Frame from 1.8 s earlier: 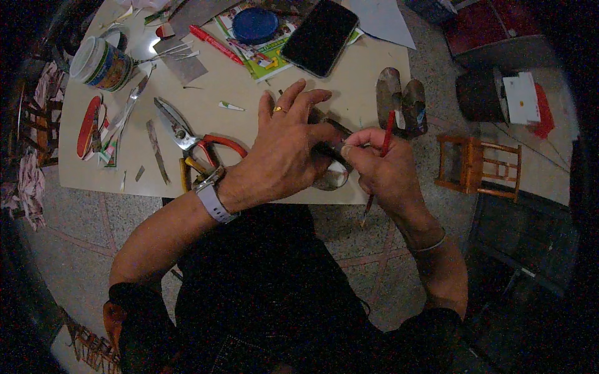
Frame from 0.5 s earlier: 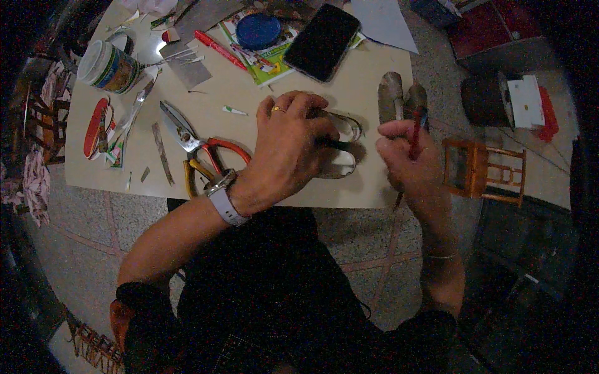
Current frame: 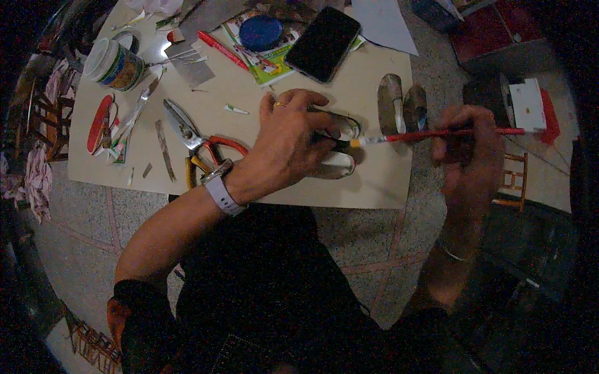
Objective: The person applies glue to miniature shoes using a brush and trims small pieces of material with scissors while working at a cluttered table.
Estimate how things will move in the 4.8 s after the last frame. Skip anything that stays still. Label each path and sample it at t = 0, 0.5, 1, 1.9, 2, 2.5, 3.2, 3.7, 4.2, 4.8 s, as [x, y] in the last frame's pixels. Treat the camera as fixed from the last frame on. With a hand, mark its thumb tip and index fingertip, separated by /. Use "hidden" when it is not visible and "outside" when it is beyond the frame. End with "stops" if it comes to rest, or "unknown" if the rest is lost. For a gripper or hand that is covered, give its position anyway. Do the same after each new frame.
red paintbrush: [440, 134] [421, 128] [421, 118] [376, 162] [375, 160] [371, 160] [371, 159] [395, 161] [404, 166] [357, 155]
patterned miniature shoe: [328, 166] [328, 166] [328, 166] [315, 165] [315, 165] [314, 164] [319, 165] [323, 163] stops
patterned miniature shoe: [336, 125] [336, 129] [335, 133] [331, 129] [331, 129] [331, 129] [335, 132] [336, 130] [340, 138] [340, 141]
left hand: [324, 144]/[331, 134] [327, 143]/[332, 133] [324, 144]/[327, 141] [313, 135]/[324, 125] [316, 131]/[324, 124] [319, 144]/[326, 143] [319, 153]/[325, 142] [320, 147]/[332, 136] [329, 150]/[338, 139] [321, 145]/[325, 142]
right hand: [499, 122]/[464, 125] [452, 108]/[429, 118] [453, 105]/[432, 107] [344, 184]/[344, 171] [343, 183]/[342, 170] [340, 182]/[341, 167] [342, 180]/[343, 165] [358, 183]/[362, 161] [369, 187]/[371, 171] [337, 185]/[338, 178]

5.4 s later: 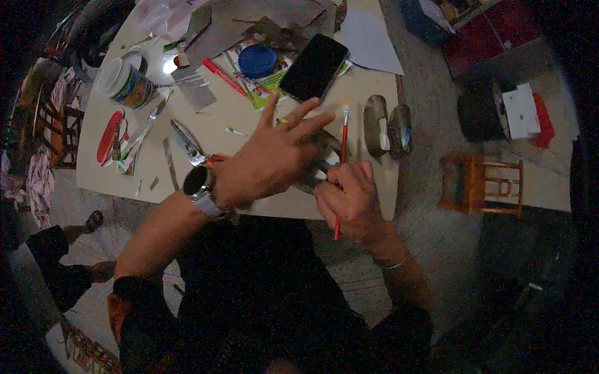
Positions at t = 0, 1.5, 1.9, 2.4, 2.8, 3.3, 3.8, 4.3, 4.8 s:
red paintbrush: [343, 168] [330, 136] [334, 125] [449, 164] [427, 137] [417, 134] [357, 116] [245, 148] [203, 148]
patterned miniature shoe: [314, 175] [274, 156] [246, 148] stops
patterned miniature shoe: [326, 150] [295, 122] [250, 118] stops
pair of olive miniature shoes: [387, 127] [387, 127] [387, 127] [387, 127] [386, 125] [383, 123] [301, 114] [198, 160] [171, 174]
left hand: [301, 169]/[319, 152] [173, 250]/[170, 237] [160, 256]/[157, 245] [185, 253]/[184, 242] [194, 246]/[194, 234] [193, 236]/[194, 226] [196, 243]/[195, 231] [172, 232]/[167, 218] [117, 181]/[93, 164]
right hand: [323, 199]/[325, 193] [308, 154]/[314, 151] [294, 129]/[302, 127] [435, 152]/[435, 145] [396, 132]/[412, 143] [391, 136]/[400, 137] [322, 131]/[326, 130] [231, 168]/[227, 163] [198, 179]/[196, 174]

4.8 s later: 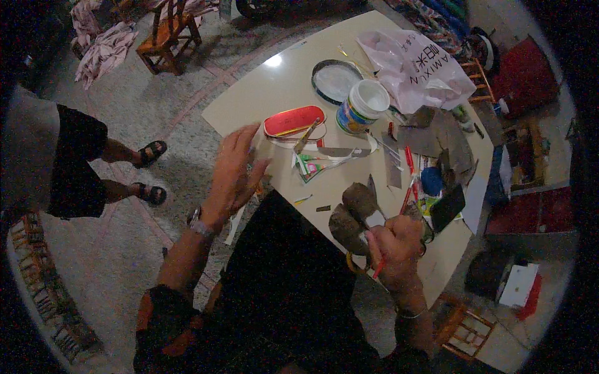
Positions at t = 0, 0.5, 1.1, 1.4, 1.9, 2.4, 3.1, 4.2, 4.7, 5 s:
red paintbrush: [398, 224] [385, 218] [373, 200] [369, 197] [469, 235] [475, 262] [467, 276] [476, 276] [456, 276] [429, 281]
pair of olive miniature shoes: [357, 219] [346, 210] [336, 198] stops
stack of red insoles: [294, 122] [307, 122] [288, 114] stops
left hand: [265, 161]/[259, 123] [291, 138]/[301, 108] [275, 133]/[278, 102] [307, 198]/[317, 162] [298, 184]/[300, 174] [248, 166]/[249, 181] [276, 142]/[270, 147] [295, 162]/[290, 163] [265, 167]/[261, 169] [265, 171]/[260, 176]
right hand: [372, 237]/[377, 234] [362, 230]/[367, 225] [352, 216]/[357, 212] [346, 214]/[352, 207] [448, 226]/[451, 216] [459, 260]/[465, 247] [467, 271]/[466, 254] [486, 269]/[479, 255] [453, 265]/[450, 259] [423, 274]/[425, 274]

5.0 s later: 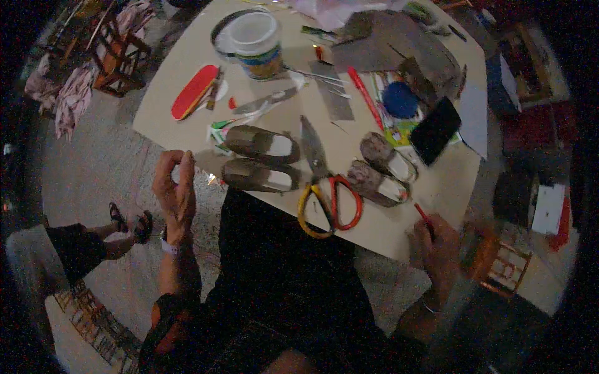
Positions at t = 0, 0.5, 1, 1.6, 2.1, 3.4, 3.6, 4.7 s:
red paintbrush: [433, 232] [434, 229] [437, 228] [434, 230] [436, 228] [431, 229] [430, 228] [437, 217]
pair of olive miniature shoes: [259, 159] [259, 159] [259, 159] [259, 159] [259, 159] [195, 140] [210, 146] [239, 132]
left hand: [188, 155]/[188, 161] [192, 145]/[190, 147] [203, 123]/[198, 119] [216, 110]/[207, 103] [216, 143]/[211, 128] [189, 147]/[190, 139] [202, 153]/[204, 143] [265, 212]/[273, 193]
right hand: [423, 224]/[426, 223] [422, 231]/[428, 230] [423, 229]/[432, 231] [424, 233]/[430, 234] [425, 232]/[431, 233] [417, 231]/[425, 229] [420, 231]/[426, 229] [428, 214]/[432, 200]

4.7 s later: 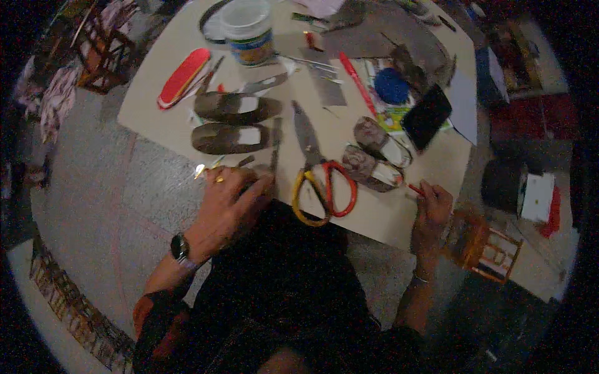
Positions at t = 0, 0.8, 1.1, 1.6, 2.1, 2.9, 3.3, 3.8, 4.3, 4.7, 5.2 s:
red and yellow scissors: [315, 164] [315, 161] [315, 161] [322, 175] [292, 185] [242, 196] [227, 209] [231, 208] [228, 205] stops
brown fabric strip: [275, 146] [280, 164] [286, 171] [291, 181] [278, 197] [191, 180] [183, 179] stops
left hand: [258, 200]/[266, 181] [262, 205]/[274, 191] [267, 205]/[276, 193] [277, 218]/[285, 206] [267, 198]/[274, 193] [183, 178]/[193, 180] [173, 176]/[185, 177] stops
right hand: [419, 196]/[423, 182] [329, 202]/[330, 178] [327, 196]/[332, 164] [295, 198]/[314, 171] [278, 218]/[292, 174] [254, 215]/[251, 191] [241, 237]/[234, 205] [244, 233]/[237, 205] [243, 233]/[237, 203] [238, 225]/[234, 204] [233, 225]/[237, 203]

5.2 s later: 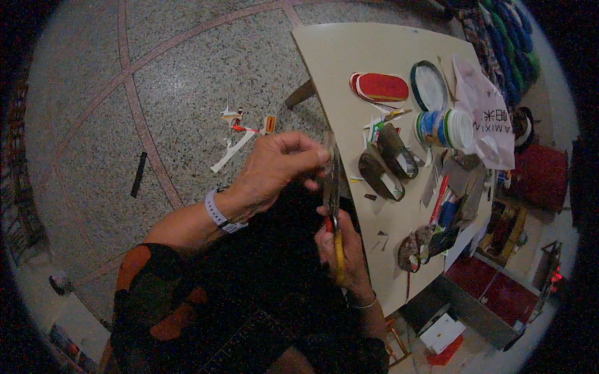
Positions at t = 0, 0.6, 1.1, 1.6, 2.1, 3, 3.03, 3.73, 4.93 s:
red and yellow scissors: [335, 214] [335, 213] [334, 211] [354, 229] [346, 250] [339, 254] [339, 255] [367, 288] [430, 270]
brown fabric strip: [328, 165] [328, 170] [327, 171] [307, 180] [305, 201] [310, 217] [310, 217] hidden [359, 242]
left hand: [323, 151]/[323, 158] [325, 162]/[323, 169] [324, 163]/[323, 169] [314, 156]/[310, 147] [319, 187]/[328, 177] [312, 223]/[329, 207] [312, 224]/[329, 207] [287, 187]/[302, 169] [359, 246]/[360, 236]
right hand: [321, 231]/[323, 211] [322, 225]/[323, 207] [317, 226]/[321, 209] [348, 241]/[336, 227] [340, 272]/[337, 248] [338, 276]/[337, 254] [338, 276]/[337, 253] [359, 310]/[370, 285] [425, 275]/[432, 272]

